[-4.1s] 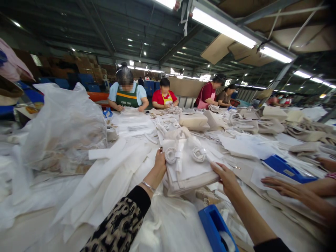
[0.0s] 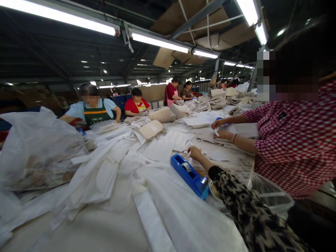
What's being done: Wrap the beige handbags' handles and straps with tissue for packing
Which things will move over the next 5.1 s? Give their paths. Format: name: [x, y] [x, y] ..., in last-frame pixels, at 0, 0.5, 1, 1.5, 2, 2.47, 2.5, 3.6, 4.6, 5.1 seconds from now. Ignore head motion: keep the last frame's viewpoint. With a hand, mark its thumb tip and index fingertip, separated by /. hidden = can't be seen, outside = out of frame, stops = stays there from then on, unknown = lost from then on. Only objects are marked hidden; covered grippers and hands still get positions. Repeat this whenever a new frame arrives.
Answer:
brown hang tag with string: [188, 156] [194, 158] [197, 156] hidden hidden hidden hidden hidden outside outside
right hand: [187, 153]/[189, 152] [188, 140]/[189, 141] [183, 131]/[185, 131] [95, 223]/[104, 212] outside outside outside outside outside outside

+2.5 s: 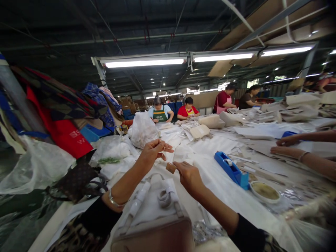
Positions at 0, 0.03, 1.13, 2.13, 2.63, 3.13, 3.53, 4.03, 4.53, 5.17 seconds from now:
brown hang tag with string: [171, 168] [171, 168] [175, 170] [175, 178] [175, 178] [171, 172] [168, 167] [162, 175] [159, 173] [170, 168]
left hand: [167, 142]/[169, 148] [168, 142]/[170, 149] [158, 158]/[156, 155] [160, 180]/[159, 176] [160, 180]/[159, 175] [160, 175]/[158, 171] [161, 167]/[157, 167] [157, 167]/[154, 165] [157, 170]/[157, 171] [165, 176]/[167, 176]
right hand: [178, 169]/[171, 166] [179, 170]/[171, 167] [164, 159]/[165, 162] [164, 176]/[165, 175] [163, 176]/[165, 175] [164, 170]/[163, 171] [167, 166]/[166, 165] [160, 172]/[165, 174] [162, 175]/[161, 172] [170, 166]/[169, 169]

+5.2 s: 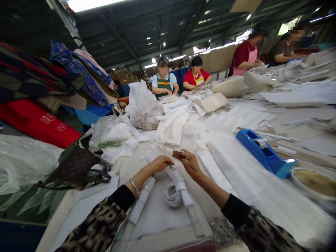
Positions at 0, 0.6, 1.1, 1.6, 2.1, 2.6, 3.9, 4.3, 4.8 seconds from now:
beige handbag: [164, 223] [164, 223] [156, 202] [136, 219] [140, 216] [127, 221] hidden hidden [148, 211]
right hand: [177, 155]/[176, 157] [202, 207]/[196, 195] [194, 172]/[191, 167] [154, 193]/[146, 195] [149, 193]/[149, 198] [147, 218]/[136, 207] [211, 192]/[202, 187] [201, 183]/[195, 176] [184, 197]/[183, 176]

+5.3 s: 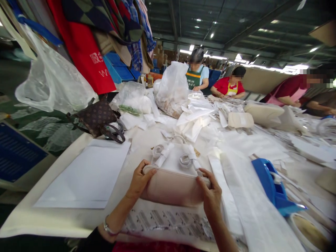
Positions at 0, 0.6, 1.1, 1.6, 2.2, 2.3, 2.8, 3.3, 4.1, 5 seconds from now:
beige handbag: [174, 182] [172, 180] [178, 181] [177, 175] [171, 180] [172, 179] [171, 180] [169, 178] [172, 179] [173, 171]
left hand: [155, 169]/[150, 170] [155, 164]/[155, 160] [175, 171]/[177, 165] [171, 169]/[170, 166] [167, 156]/[162, 151] [166, 156]/[163, 151] [169, 154]/[164, 148] [163, 145]/[163, 142] [179, 143]/[182, 144] [178, 145]/[181, 148]
right hand: [199, 178]/[200, 171] [193, 168]/[194, 170] [188, 161]/[190, 157] [174, 162]/[173, 160] [172, 165]/[169, 160] [172, 165]/[169, 159] [171, 165]/[169, 157] [171, 166]/[168, 160] [172, 165]/[167, 157] [187, 156]/[181, 153]

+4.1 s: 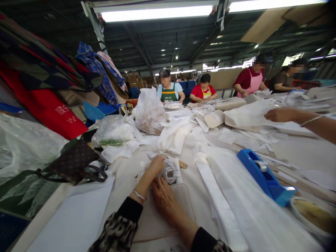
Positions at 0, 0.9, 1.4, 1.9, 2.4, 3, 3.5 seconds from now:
beige handbag: [160, 206] [159, 197] [163, 186] [165, 185] [167, 193] [167, 198] [166, 201]
brown hang tag with string: [183, 165] [183, 165] [182, 163] [172, 157] stops
white tissue strip: [219, 203] [219, 203] [219, 203] [219, 203] [219, 203] [225, 205] [226, 206]
right hand: [156, 190]/[150, 183] [167, 175]/[160, 175] [178, 163]/[176, 162] [177, 149]/[174, 150] [205, 181]/[208, 191] [205, 173]/[206, 172] [211, 174]/[209, 177]

